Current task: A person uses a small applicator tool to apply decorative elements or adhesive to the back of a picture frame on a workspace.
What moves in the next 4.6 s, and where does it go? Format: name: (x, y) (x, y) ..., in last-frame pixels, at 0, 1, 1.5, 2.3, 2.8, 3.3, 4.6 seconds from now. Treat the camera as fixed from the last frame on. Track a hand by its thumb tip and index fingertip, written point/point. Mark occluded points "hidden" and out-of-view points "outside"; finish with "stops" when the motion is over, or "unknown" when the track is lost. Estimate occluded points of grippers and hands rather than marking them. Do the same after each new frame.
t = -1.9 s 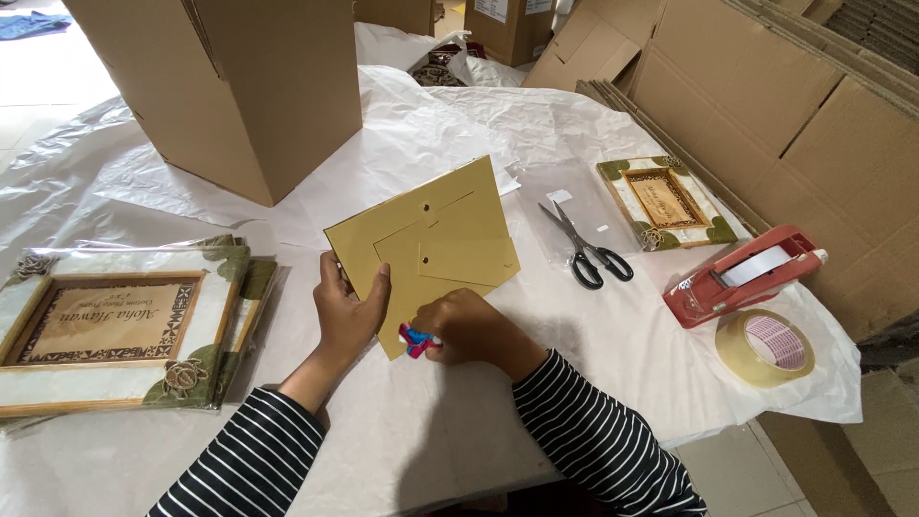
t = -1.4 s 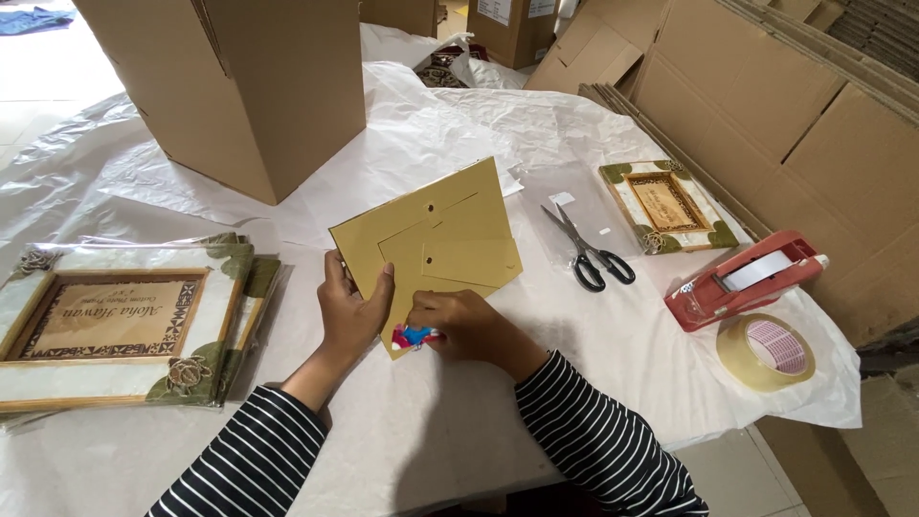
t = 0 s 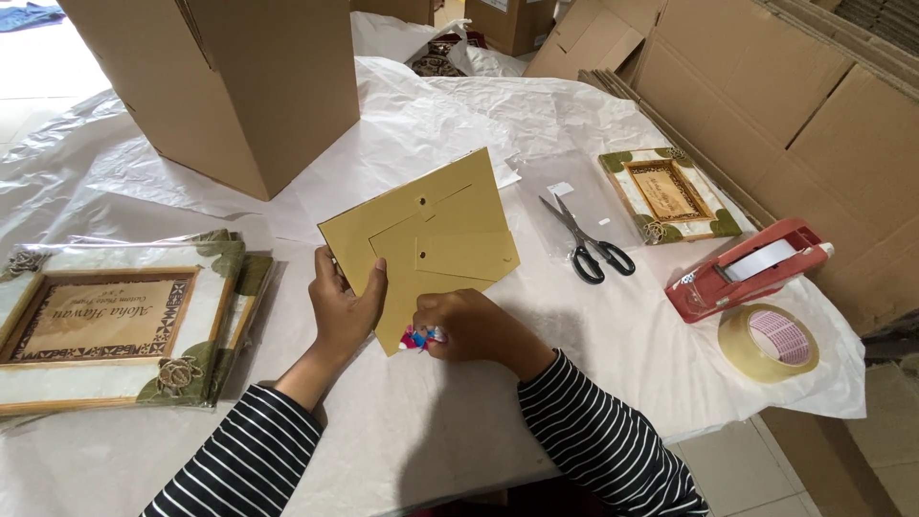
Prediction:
small multicolored cloth: (421, 339) (441, 320) (438, 306) (447, 301) (462, 287) (475, 288) (444, 252)
right hand: (431, 340)/(420, 332) (454, 325)/(444, 315) (442, 317)/(437, 305) (449, 306)/(447, 298) (469, 291)/(465, 284) (484, 288)/(479, 281) (455, 258)/(451, 255)

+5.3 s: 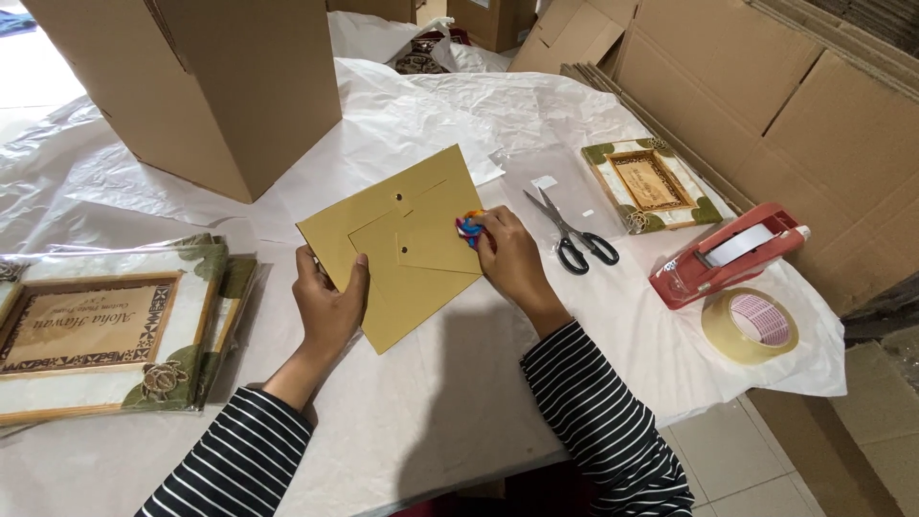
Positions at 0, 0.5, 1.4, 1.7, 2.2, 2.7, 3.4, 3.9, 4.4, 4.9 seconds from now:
picture frame with mustard-yellow backing: (401, 240) (402, 239) (416, 241) (409, 240) (414, 241) (410, 241) (409, 238) (406, 236) (418, 246) (413, 246)
small multicolored cloth: (471, 228) (447, 274) (440, 250) (436, 248) (432, 266) (432, 263) (432, 260) (432, 260) (465, 232) (489, 229)
right hand: (482, 236)/(470, 225) (450, 274)/(445, 269) (447, 249)/(436, 247) (441, 254)/(430, 251) (441, 262)/(428, 250) (443, 262)/(427, 251) (443, 261)/(425, 248) (440, 261)/(422, 249) (481, 229)/(472, 227) (494, 226)/(495, 224)

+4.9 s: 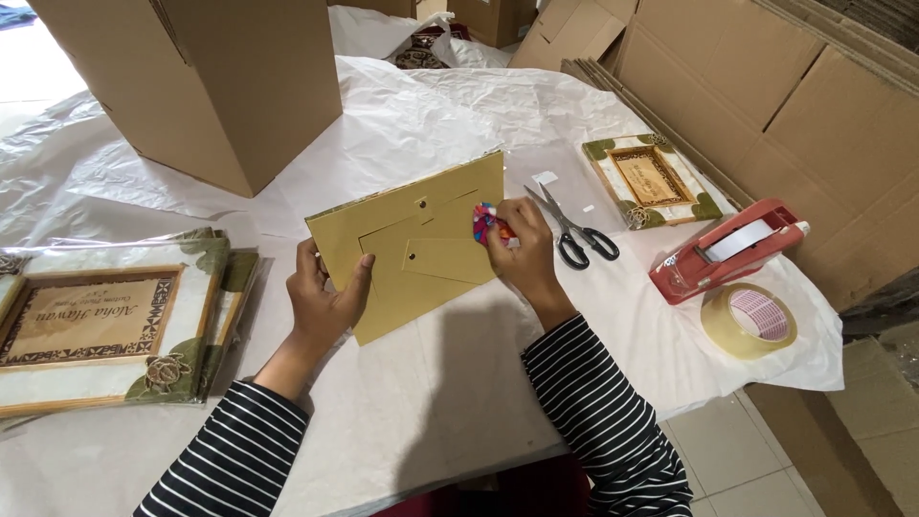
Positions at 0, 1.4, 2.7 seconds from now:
small multicolored cloth: (490, 224) (480, 239) (441, 288)
right hand: (495, 221)/(496, 220) (483, 241)/(477, 232) (439, 283)/(439, 280)

